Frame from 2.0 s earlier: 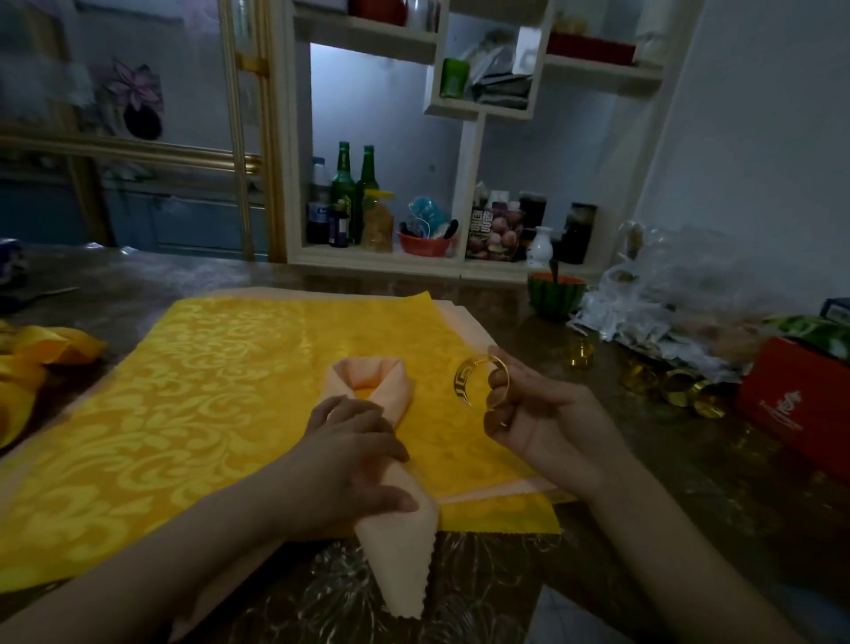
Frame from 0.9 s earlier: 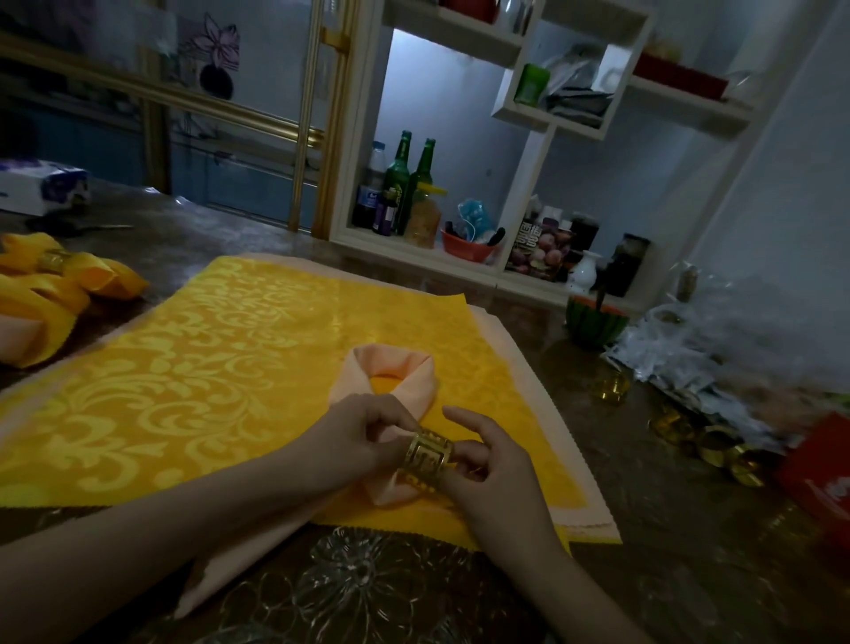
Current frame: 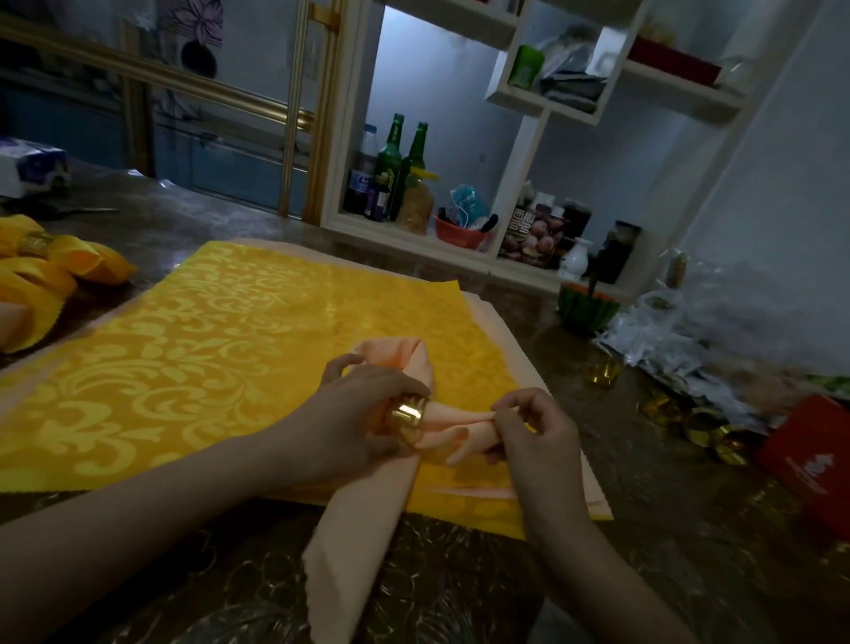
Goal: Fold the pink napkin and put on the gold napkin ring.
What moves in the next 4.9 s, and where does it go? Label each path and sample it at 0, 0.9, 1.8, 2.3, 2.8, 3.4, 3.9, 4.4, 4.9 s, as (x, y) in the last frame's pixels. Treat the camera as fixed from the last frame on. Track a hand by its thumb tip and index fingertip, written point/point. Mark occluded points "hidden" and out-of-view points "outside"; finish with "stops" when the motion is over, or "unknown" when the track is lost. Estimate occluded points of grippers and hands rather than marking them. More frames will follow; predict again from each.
pink napkin: (412, 438) (381, 458) (388, 465) (377, 495) (380, 520) (465, 507) (463, 457) (440, 427) (454, 434)
gold napkin ring: (406, 417) (405, 424) (425, 442) (423, 465) (427, 451) (430, 442) (430, 408) (436, 392) (453, 405)
left hand: (419, 449)/(442, 393) (437, 378)/(398, 358) (383, 435)/(413, 444) (397, 454)/(416, 442) (423, 477)/(459, 418) (439, 464)/(455, 406) (430, 435)/(441, 355) (418, 365)/(429, 410) (418, 392)/(423, 385)
right hand: (492, 406)/(487, 409) (416, 442)/(415, 451) (430, 442)/(418, 438) (426, 463)/(413, 471) (426, 443)/(438, 495) (442, 426)/(441, 445) (461, 396)/(452, 404) (471, 396)/(475, 365) (479, 417)/(469, 386)

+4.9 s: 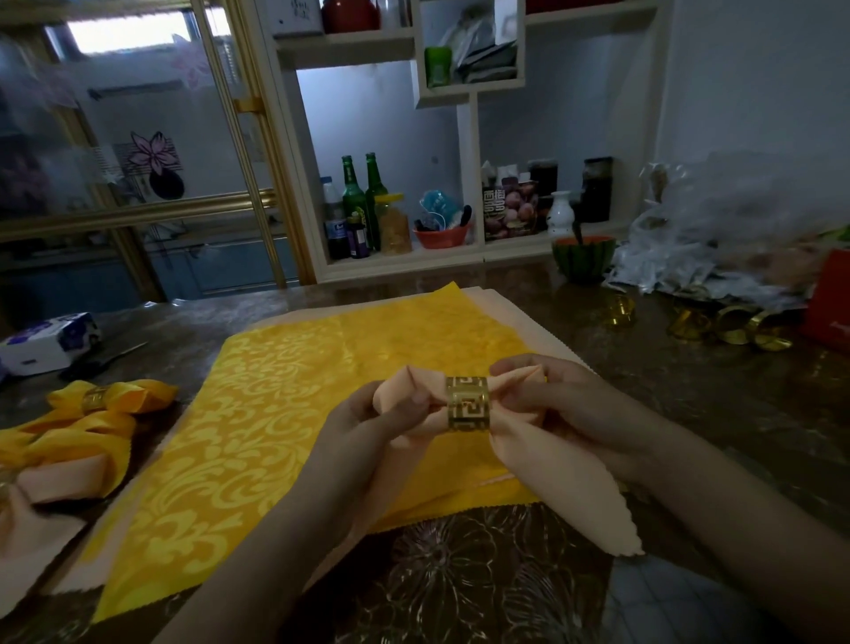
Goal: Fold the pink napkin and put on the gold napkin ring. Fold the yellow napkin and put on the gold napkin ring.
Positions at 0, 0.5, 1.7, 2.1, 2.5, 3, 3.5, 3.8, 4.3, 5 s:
pink napkin: (478, 428) (458, 418) (472, 437) (442, 430) (410, 409) (303, 387) outside (13, 557) outside (10, 543)
gold napkin ring: (467, 402) (454, 392) (464, 412) (432, 392) (377, 379) (222, 377) outside outside outside hidden
left hand: (430, 404)/(436, 395) (407, 379)/(420, 402) (454, 404)/(462, 399) (415, 380)/(463, 403) (369, 358)/(421, 380) (301, 393)/(309, 398) outside outside outside (502, 455)/(473, 411)
right hand: (496, 404)/(478, 380) (496, 383)/(497, 337) (476, 416)/(479, 421) (436, 425)/(413, 458) (418, 470)/(438, 503) (350, 462)/(347, 477) (74, 579)/(68, 602) (111, 541)/(98, 562) (161, 525)/(145, 544) (546, 376)/(536, 379)

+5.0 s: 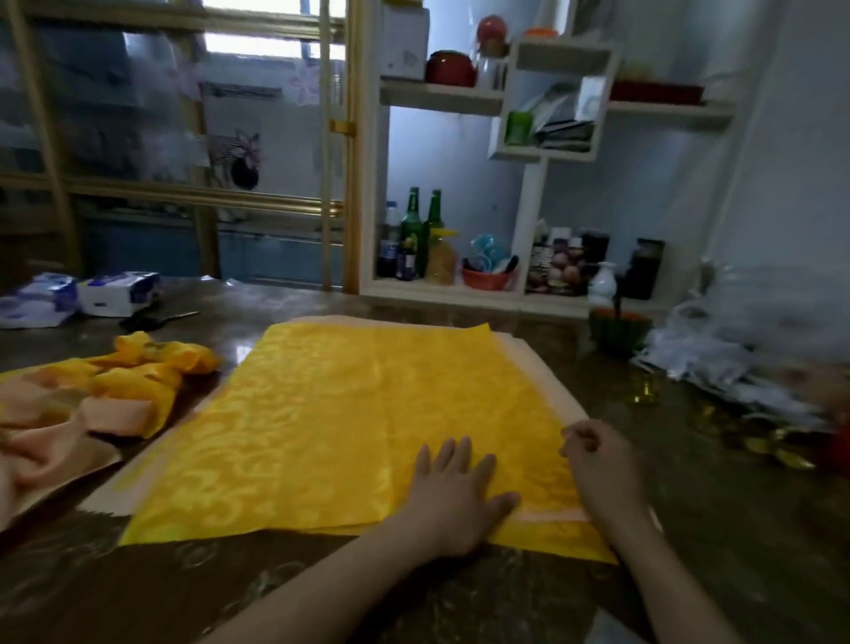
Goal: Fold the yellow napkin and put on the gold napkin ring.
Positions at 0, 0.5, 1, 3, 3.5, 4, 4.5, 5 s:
yellow patterned napkin: (385, 412) (407, 418) (392, 424) (436, 489) (443, 474) (443, 472) (433, 474) (434, 441)
left hand: (512, 493)/(492, 446) (502, 456)/(477, 491) (346, 350)/(316, 352) (415, 490)/(413, 450) (401, 405)/(383, 389) (326, 410)/(312, 409) (417, 437)/(401, 416) (431, 440)/(401, 407)
right hand: (569, 430)/(558, 431) (614, 411)/(604, 408) (628, 407)/(620, 395) (489, 496)/(489, 459) (514, 439)/(523, 415) (610, 449)/(619, 460) (465, 477)/(466, 438) (455, 440)/(466, 409)

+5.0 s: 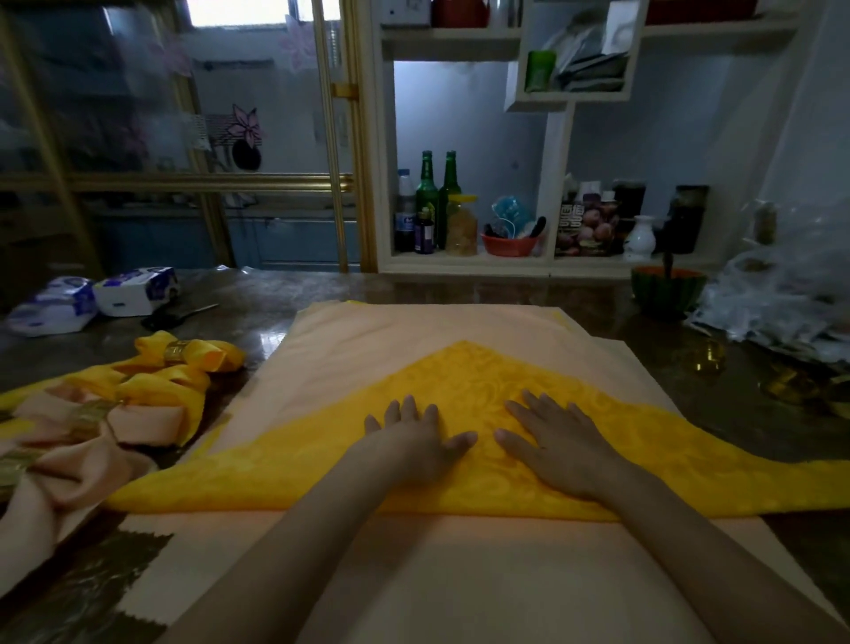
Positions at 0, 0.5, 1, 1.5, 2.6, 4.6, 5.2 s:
yellow patterned napkin: (471, 432) (484, 437) (484, 437) (484, 437) (484, 437) hidden (472, 456)
left hand: (471, 434)/(433, 398) (499, 452)/(462, 406) (500, 456)/(462, 406) (528, 467)/(502, 418) (538, 475)/(518, 421) unknown
right hand: (496, 432)/(503, 395) (502, 448)/(509, 407) (502, 447)/(510, 404) (518, 431)/(528, 398) (725, 479)/(729, 445) (541, 413)/(524, 416) (561, 403)/(543, 406)

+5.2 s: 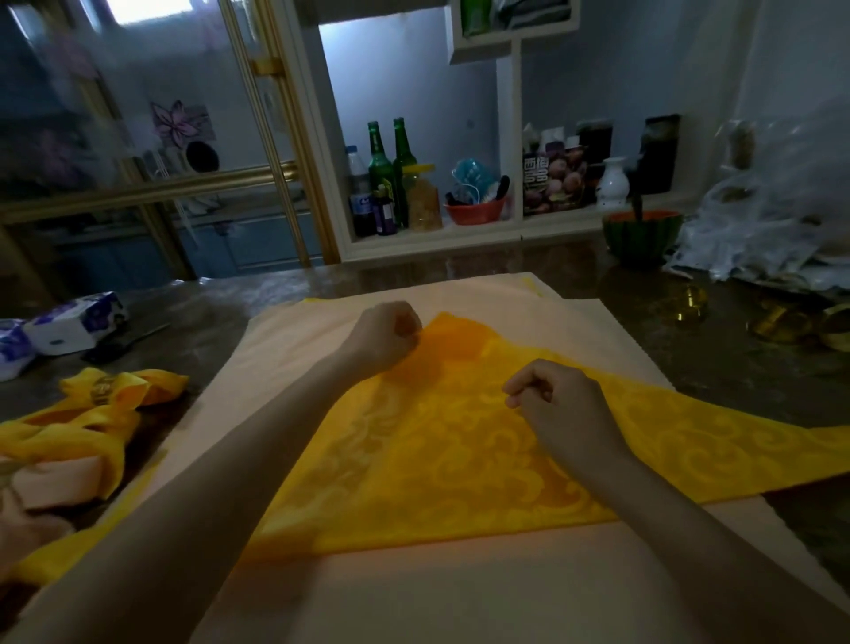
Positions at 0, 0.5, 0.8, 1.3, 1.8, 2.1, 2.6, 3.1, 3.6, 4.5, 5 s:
yellow patterned napkin: (445, 451) (449, 450) (456, 442) (456, 449) (458, 449) (458, 446) (461, 453) (469, 464) (481, 455) (483, 455) (484, 461)
left hand: (412, 334)/(420, 328) (427, 367)/(427, 334) (422, 348)/(428, 336) (438, 360)/(439, 346) (450, 360)/(444, 352) (449, 361)/(449, 343) (457, 367)/(455, 360) (466, 390)/(466, 380) (461, 384)/(468, 374) (441, 404)/(448, 386) (427, 415)/(443, 397)
right hand: (524, 386)/(504, 393) (520, 389)/(501, 398) (521, 391)/(502, 401) (519, 393)/(498, 402) (519, 393)/(500, 401) (517, 391)/(499, 400) (519, 392)/(498, 400) (519, 389)/(501, 396) (520, 391)/(501, 381) (524, 398)/(516, 377) (517, 415)/(515, 404)

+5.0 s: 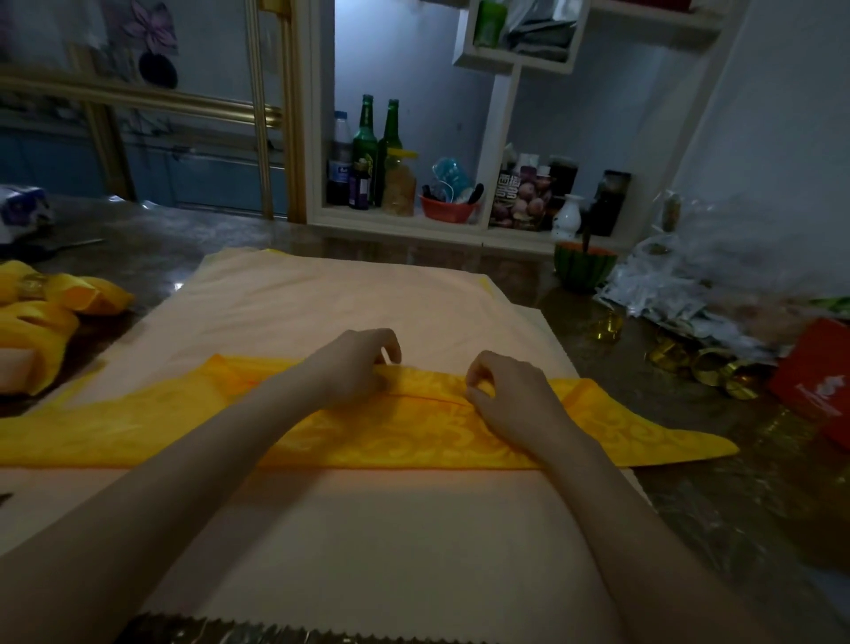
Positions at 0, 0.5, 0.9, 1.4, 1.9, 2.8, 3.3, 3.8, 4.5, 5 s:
yellow patterned napkin: (425, 420) (424, 426) (417, 414) (419, 424) (438, 447) (460, 437) (422, 498) (411, 471) (406, 435) (413, 428)
left hand: (384, 370)/(400, 358) (391, 396)/(380, 394) (370, 383)/(379, 371) (381, 407)/(389, 388) (432, 425)/(400, 434) (433, 436)/(454, 444) (484, 422)/(438, 454) (402, 437)/(414, 438) (306, 406)/(297, 390) (355, 371)/(341, 375)
right hand: (463, 383)/(462, 374) (467, 394)/(466, 401) (479, 395)/(463, 377) (463, 421)/(459, 405) (441, 415)/(457, 424) (561, 416)/(557, 401) (404, 507)/(422, 524) (421, 461)/(400, 441) (442, 434)/(454, 423) (448, 435)/(452, 392)

